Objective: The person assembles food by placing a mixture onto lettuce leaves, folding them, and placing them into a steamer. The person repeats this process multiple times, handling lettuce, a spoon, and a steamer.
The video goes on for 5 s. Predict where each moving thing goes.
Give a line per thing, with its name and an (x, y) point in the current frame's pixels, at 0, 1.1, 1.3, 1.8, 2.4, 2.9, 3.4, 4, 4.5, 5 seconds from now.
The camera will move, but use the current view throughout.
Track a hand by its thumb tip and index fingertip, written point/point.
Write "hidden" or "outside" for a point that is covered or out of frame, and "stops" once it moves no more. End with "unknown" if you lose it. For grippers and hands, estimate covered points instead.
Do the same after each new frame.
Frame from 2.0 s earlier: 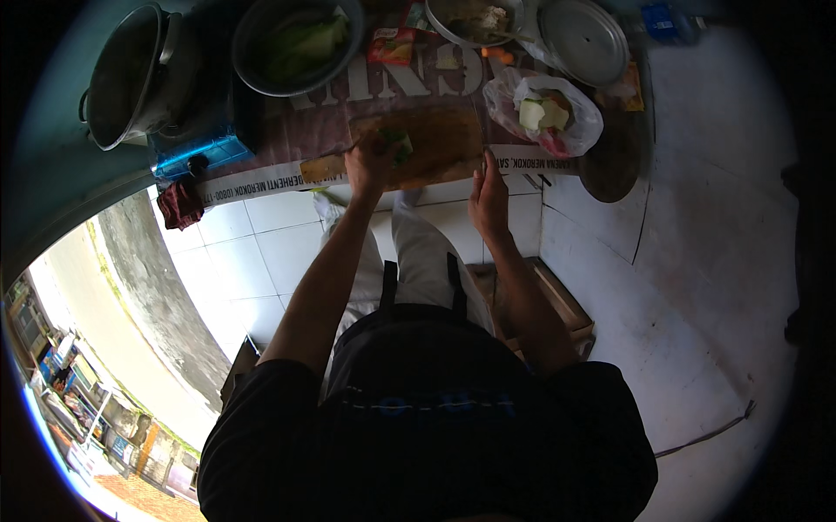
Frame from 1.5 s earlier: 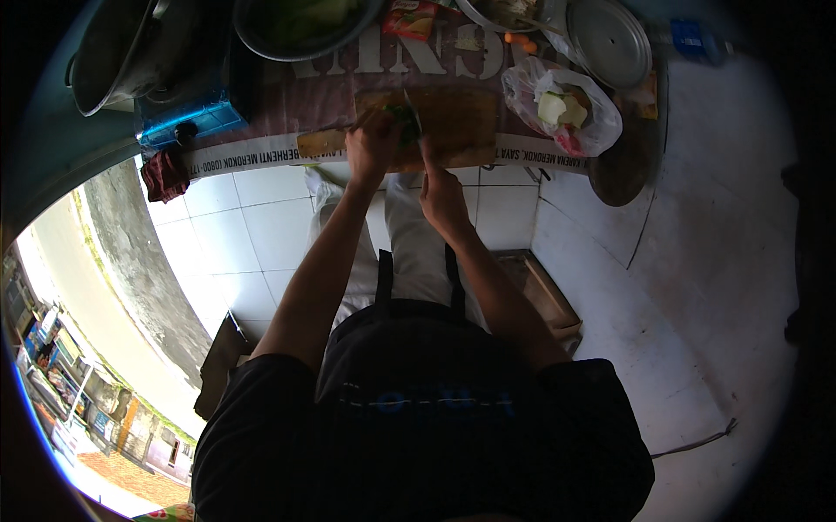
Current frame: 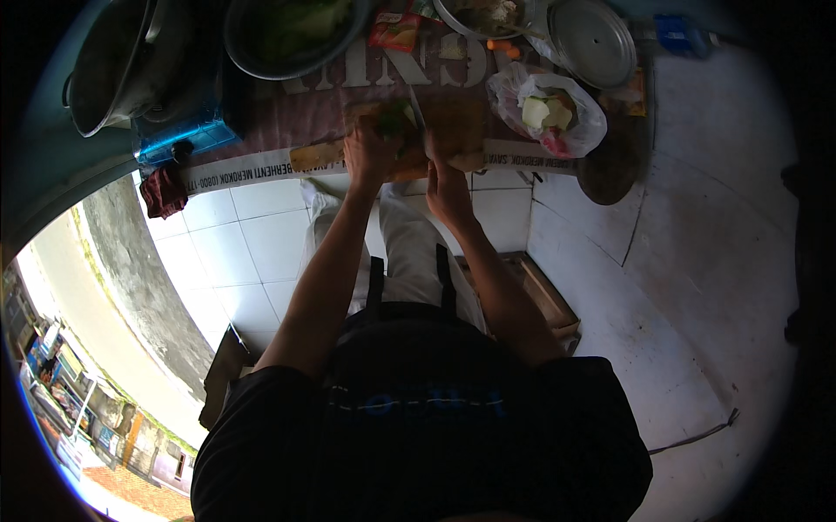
rolled stuffed lettuce leaf: (392, 121) (393, 169) (400, 166) (277, 215) (52, 215) (63, 98) (177, 57) (186, 58) (191, 60) (176, 64)
kitchen knife with pink handle: (421, 120) (572, 99) (584, 85) (413, 129) (252, 227) hidden hidden hidden hidden hidden
left hand: (397, 134)/(378, 119) (394, 168)/(388, 154) (398, 158)/(403, 145) (285, 181)/(290, 153) (107, 171)/(117, 145) (74, 87)/(78, 62) (111, 134)/(103, 117) (121, 129)/(109, 109) stops
right hand: (426, 163)/(434, 127) (530, 120)/(570, 102) (566, 112)/(607, 92) (439, 142)/(440, 104) (105, 152)/(120, 141) (126, 41)/(139, 33) (216, 31)/(224, 29) (229, 43)/(230, 38) (232, 36)/(235, 37) (223, 37)/(218, 39)

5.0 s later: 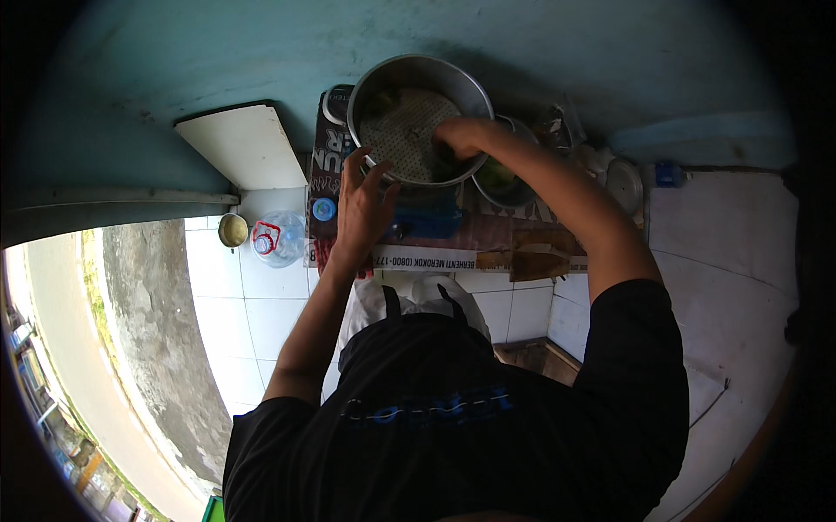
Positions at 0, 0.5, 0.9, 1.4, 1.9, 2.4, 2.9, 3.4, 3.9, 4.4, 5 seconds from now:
left hand: (395, 188)/(389, 166) (415, 165)/(412, 151) (417, 179)/(408, 159) (416, 180)/(407, 165) (409, 167)/(400, 157) (355, 154)/(352, 152) (361, 158)/(357, 151) (364, 128)/(358, 101) stops
right hand: (458, 153)/(441, 149) (449, 124)/(446, 126) (443, 127)/(445, 131) (445, 128)/(447, 132) (443, 122)/(445, 126) (413, 120)/(415, 120) (414, 128)/(416, 129) (410, 132)/(410, 127) stops

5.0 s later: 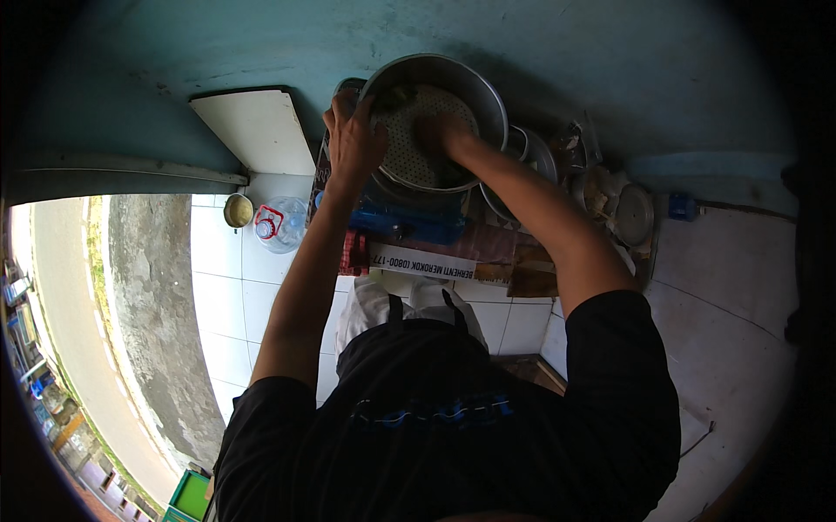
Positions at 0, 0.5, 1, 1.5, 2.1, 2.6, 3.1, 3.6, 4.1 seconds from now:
kitchen knife with pink handle: hidden hidden hidden hidden hidden hidden hidden (558, 276) (541, 266)
left hand: (375, 125)/(371, 95) (375, 124)/(372, 94) (375, 126)/(371, 94) (376, 124)/(371, 93) (375, 123)/(373, 92) (374, 122)/(372, 97) (436, 164)/(438, 157) (446, 159)/(447, 152) (519, 192)/(519, 172)
right hand: (424, 138)/(424, 133) (422, 135)/(422, 132) (420, 138)/(421, 132) (421, 138)/(422, 132) (422, 138)/(424, 133) (443, 123)/(442, 117) (507, 247)/(507, 240) (515, 309)/(517, 303) (546, 287)/(557, 271)

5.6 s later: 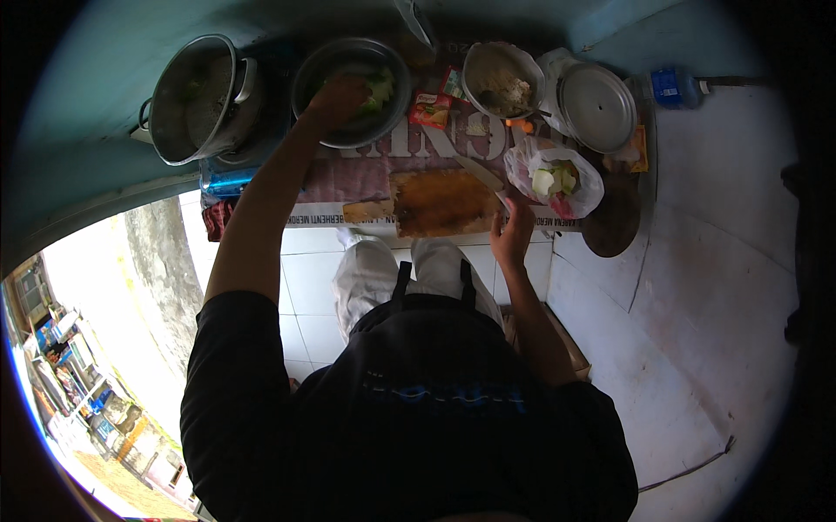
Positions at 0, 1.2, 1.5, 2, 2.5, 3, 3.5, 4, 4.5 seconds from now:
flat lettuce leaf with white stem: (372, 94) (354, 117) (350, 119) (365, 134) (444, 201) (437, 197) (447, 207) stops
left hand: (359, 102)/(364, 95) (347, 112)/(355, 102) (342, 113)/(351, 104) (352, 122)/(348, 106) (435, 181)/(437, 160) (419, 203)/(415, 195) (422, 201)/(420, 197) (481, 148)/(462, 123) (478, 112)/(449, 88)
right hand: (498, 213)/(509, 196) (483, 229)/(494, 212) (479, 252)/(494, 236) (498, 259)/(512, 245) (491, 243)/(498, 224) (446, 206)/(457, 200) (464, 201)/(474, 192) (523, 117)/(521, 92) (542, 119)/(534, 99)

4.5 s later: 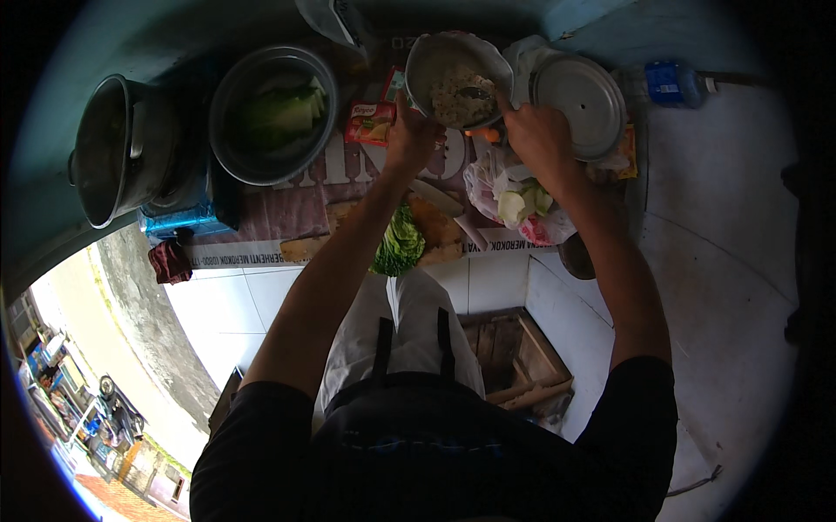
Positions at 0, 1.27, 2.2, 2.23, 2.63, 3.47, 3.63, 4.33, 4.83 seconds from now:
metal spoon: (481, 93) (476, 125) (404, 250) (403, 250) (403, 249) (417, 243) (458, 175) (466, 118) (469, 93)
left hand: (431, 120)/(397, 92) (383, 201)/(377, 178) (399, 252)/(381, 243) (398, 253)/(381, 244) (393, 261)/(377, 240) (393, 263)/(380, 235) (391, 254)/(378, 225) (441, 159)/(422, 111) (428, 169)/(415, 119)
right hand: (511, 124)/(500, 100) (504, 133)/(493, 125) (433, 272)/(421, 251) (433, 272)/(421, 251) (438, 275)/(424, 255) (446, 256)/(439, 245) (482, 202)/(477, 184) (475, 117)/(470, 110) (480, 115)/(474, 98)

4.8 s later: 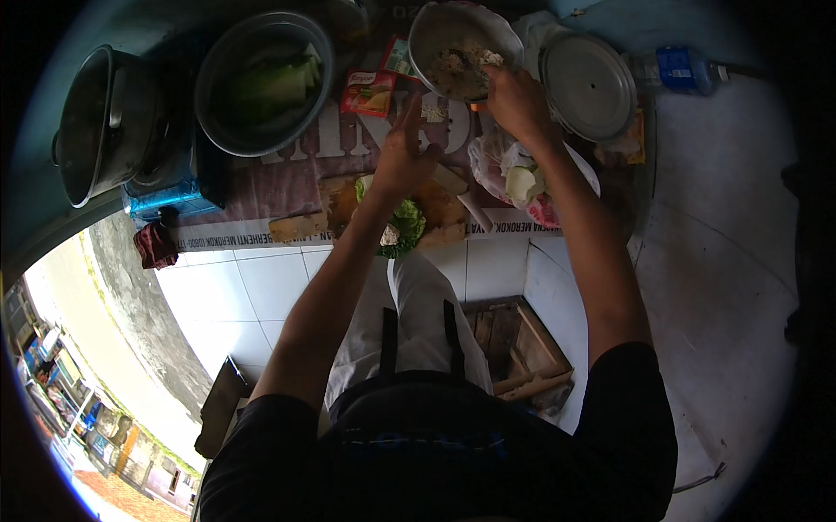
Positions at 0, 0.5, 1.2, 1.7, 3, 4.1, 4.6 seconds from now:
flat lettuce leaf with white stem: (404, 219) (404, 219) (404, 219) (381, 212) (391, 204) stops
metal spoon: (475, 64) (461, 83) (440, 181) (410, 225) (426, 226) (415, 221) (421, 221)
white bowl of filling mixture: (465, 51) (462, 51) (458, 95) stops
left hand: (431, 143)/(417, 89) (439, 137)/(426, 87) (365, 223)/(355, 190) (401, 238)/(375, 206) (396, 220)/(393, 211) (374, 230)/(371, 218) (389, 227)/(392, 214)
right hand: (486, 88)/(480, 71) (475, 85)/(466, 82) (474, 196)/(461, 184) (434, 241)/(422, 225) (445, 234)/(438, 224) stops

